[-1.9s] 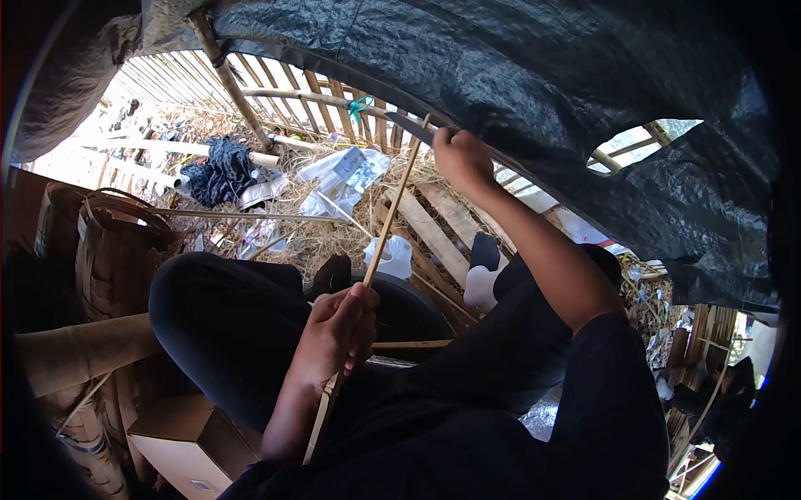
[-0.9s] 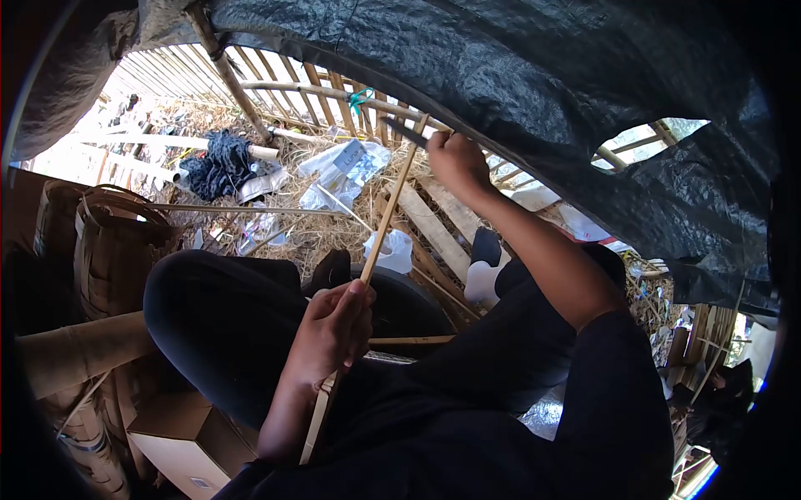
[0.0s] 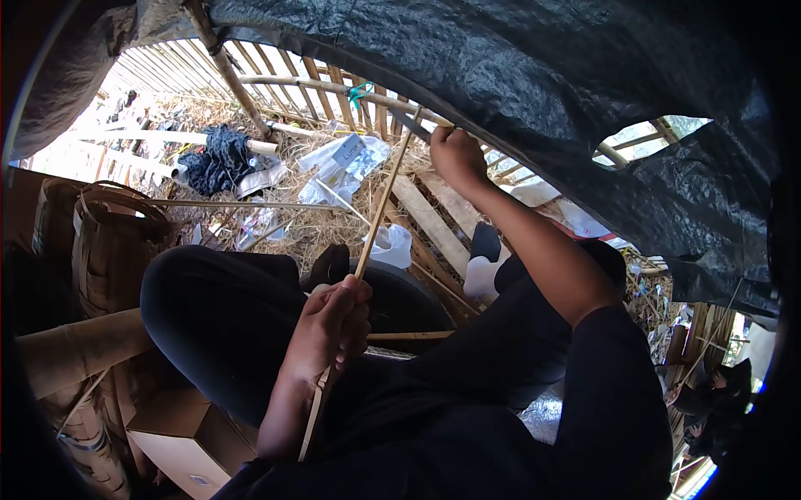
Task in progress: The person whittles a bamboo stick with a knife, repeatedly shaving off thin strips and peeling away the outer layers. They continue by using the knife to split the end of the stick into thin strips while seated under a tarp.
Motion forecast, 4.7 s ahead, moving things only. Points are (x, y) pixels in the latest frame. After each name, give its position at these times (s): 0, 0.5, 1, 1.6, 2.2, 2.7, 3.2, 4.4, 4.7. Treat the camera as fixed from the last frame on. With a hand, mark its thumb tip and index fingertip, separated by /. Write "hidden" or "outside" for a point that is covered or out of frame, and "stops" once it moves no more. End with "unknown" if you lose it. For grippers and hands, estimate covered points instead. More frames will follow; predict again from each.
knife with pink handle: (421, 131) (417, 138) (409, 157) (401, 150) (406, 145) (404, 146) (406, 141) (400, 154) (409, 138)
right hand: (438, 124)/(440, 152) (440, 126)/(446, 154) (425, 148)/(433, 171) (427, 139)/(433, 166) (433, 133)/(438, 161) (428, 135)/(434, 162) (434, 130)/(438, 158) (425, 142)/(430, 168) (427, 128)/(431, 157)

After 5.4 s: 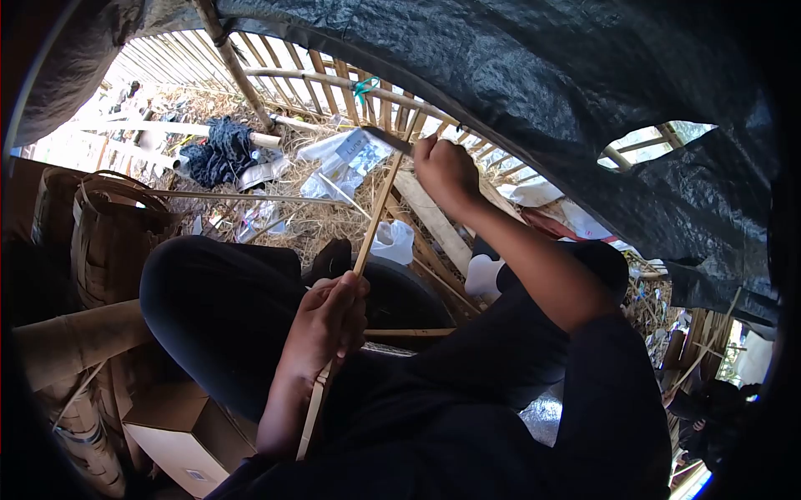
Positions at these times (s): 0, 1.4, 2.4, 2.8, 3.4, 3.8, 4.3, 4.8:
long thin bamboo stick: (359, 267) (365, 269) (360, 268) (365, 268) (370, 269) (381, 267) (411, 268) (383, 268)
knife with pink handle: (400, 145) (400, 153) (384, 164) (419, 131) (513, 126) (496, 108) (483, 100) (462, 121)
left hand: (349, 270)/(364, 297) (358, 273)/(371, 299) (350, 271)/(365, 296) (355, 269)/(370, 294) (354, 274)/(374, 299) (364, 272)/(387, 306) (397, 269)/(414, 311) (371, 270)/(390, 312)
right hand: (429, 134)/(432, 164) (428, 135)/(434, 168) (415, 151)/(422, 180) (442, 119)/(447, 147) (515, 125)/(537, 106) (501, 111)/(506, 109) (492, 120)/(490, 130) (477, 127)/(493, 152)

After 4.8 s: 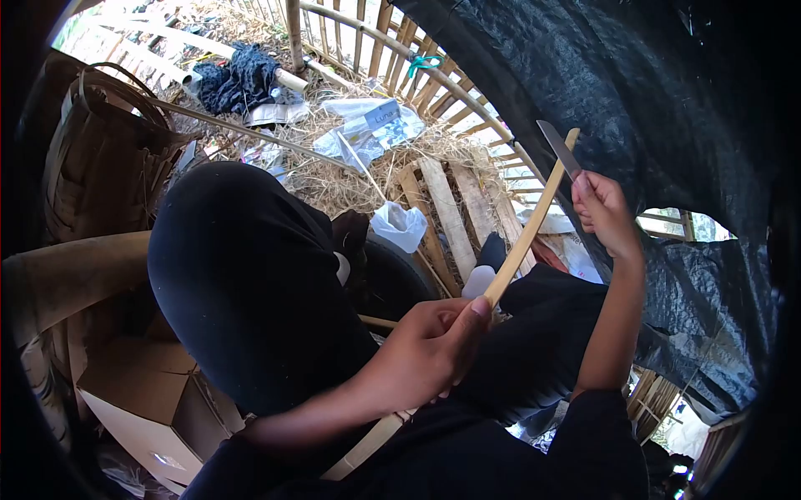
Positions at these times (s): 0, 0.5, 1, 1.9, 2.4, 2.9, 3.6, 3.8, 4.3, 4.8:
long thin bamboo stick: (493, 292) (499, 305) (482, 303) (492, 276) (492, 270) (486, 270) (478, 271) stops
knife with pink handle: (566, 159) (577, 163) (557, 163) (497, 190) (513, 163) (516, 155) (495, 178) (491, 181) (489, 184) (501, 179)
left hand: (483, 293)/(484, 338) (495, 306)/(492, 348) (475, 303)/(474, 339) (478, 281)/(478, 311) (479, 271)/(483, 301) (474, 273)/(478, 302) (466, 275)/(472, 305) (460, 273)/(465, 304) unknown
right hand: (578, 172)/(582, 199) (579, 172)/(580, 200) (564, 173)/(563, 205) (515, 199)/(516, 230) (524, 166)/(522, 198) (524, 160)/(525, 194) (508, 191)/(506, 220) (507, 191)/(510, 225) (506, 195)/(510, 230) (512, 196)/(514, 232)

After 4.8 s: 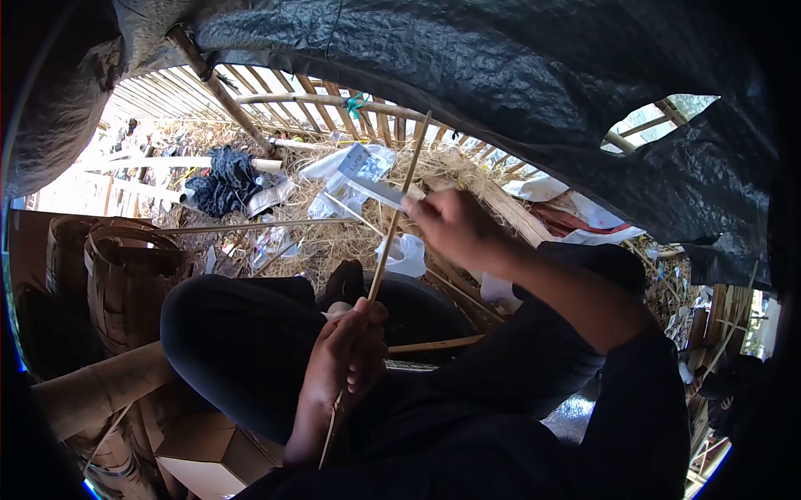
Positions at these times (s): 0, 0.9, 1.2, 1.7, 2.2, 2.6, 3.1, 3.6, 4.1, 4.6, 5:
long thin bamboo stick: (376, 285) (378, 294) (374, 292) (372, 290) (370, 288) (370, 290) (372, 290) (373, 291) (377, 299) (375, 301) (371, 302)
knife with pink handle: (390, 196) (379, 235) (382, 226) (370, 246) (362, 254) (391, 206) (379, 221) (382, 219) (389, 220) (385, 228) (369, 248)
right hand: (404, 206)/(433, 234) (397, 227)/(423, 254) (400, 218)/(430, 251) (392, 243)/(416, 267) (383, 253)/(413, 280) (407, 214)/(435, 243) (398, 225)/(424, 256) (401, 224)/(431, 255) (404, 220)/(429, 249) (403, 225)/(433, 257) (388, 246)/(416, 276)

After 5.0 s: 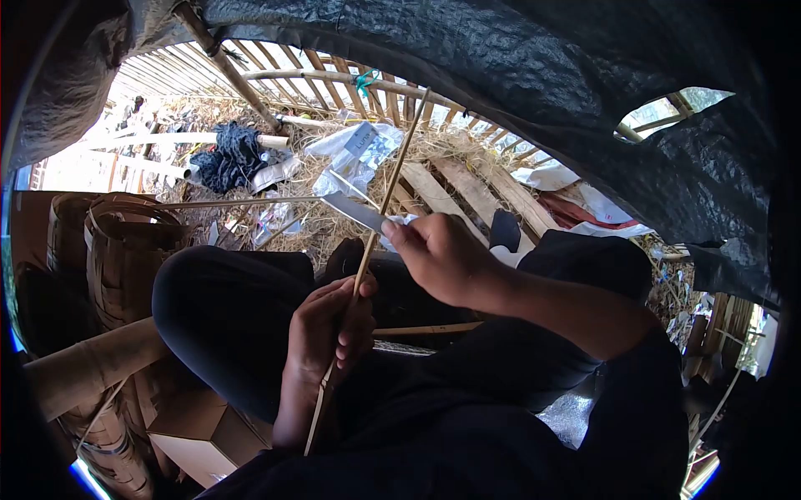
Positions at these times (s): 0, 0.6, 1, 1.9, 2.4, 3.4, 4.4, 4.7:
long thin bamboo stick: (370, 276) (364, 278) (362, 278) (366, 281) (364, 284) (364, 285) (382, 294) (383, 302)
knife with pink handle: (370, 219) (376, 219) (371, 236) (384, 211) (384, 197) (372, 222) (423, 176) (409, 191)
right hand: (390, 217)/(419, 251) (399, 216)/(431, 254) (391, 243)/(420, 273) (403, 218)/(426, 249) (398, 201)/(429, 232) (392, 226)/(418, 256) (417, 186)/(447, 210) (409, 211)/(421, 226)

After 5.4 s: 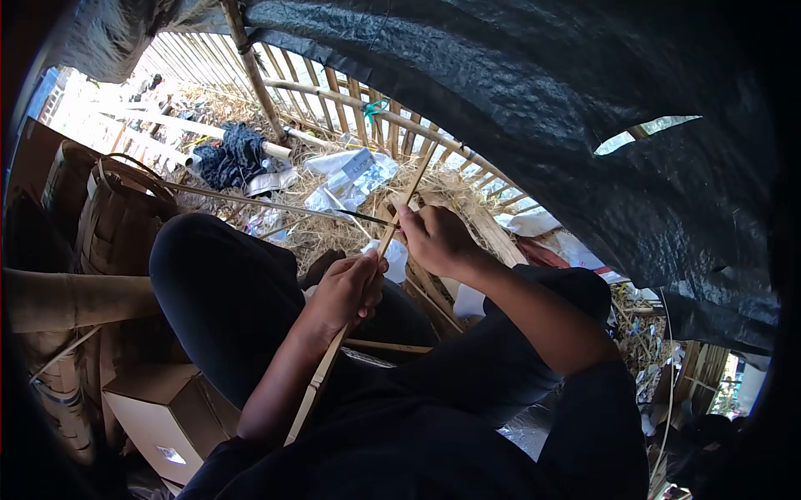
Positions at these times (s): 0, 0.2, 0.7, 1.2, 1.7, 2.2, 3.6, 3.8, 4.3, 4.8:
long thin bamboo stick: (368, 275) (367, 277) (351, 268) (349, 274) (353, 274) (359, 275) (346, 272) stops
knife with pink handle: (379, 221) (394, 226) (401, 196) (408, 189) (403, 187) (430, 166) (373, 201) (391, 175) (413, 162) (396, 188)
left hand: (372, 246)/(384, 271) (374, 249)/(384, 276) (354, 245)/(367, 272) (354, 249)/(359, 279) (355, 255)/(357, 286) (355, 264)/(354, 295) (339, 262)/(344, 292) (336, 261)/(343, 290) (335, 266)/(338, 297) (333, 266)/(332, 296)
right hand: (401, 208)/(414, 240) (403, 217)/(416, 234) (413, 188)/(424, 211) (420, 181)/(431, 200) (416, 177)/(433, 195) (439, 154)/(452, 174) (395, 185)/(417, 204) (412, 171)/(428, 190) (429, 152)/(443, 172) (413, 174)/(429, 192)

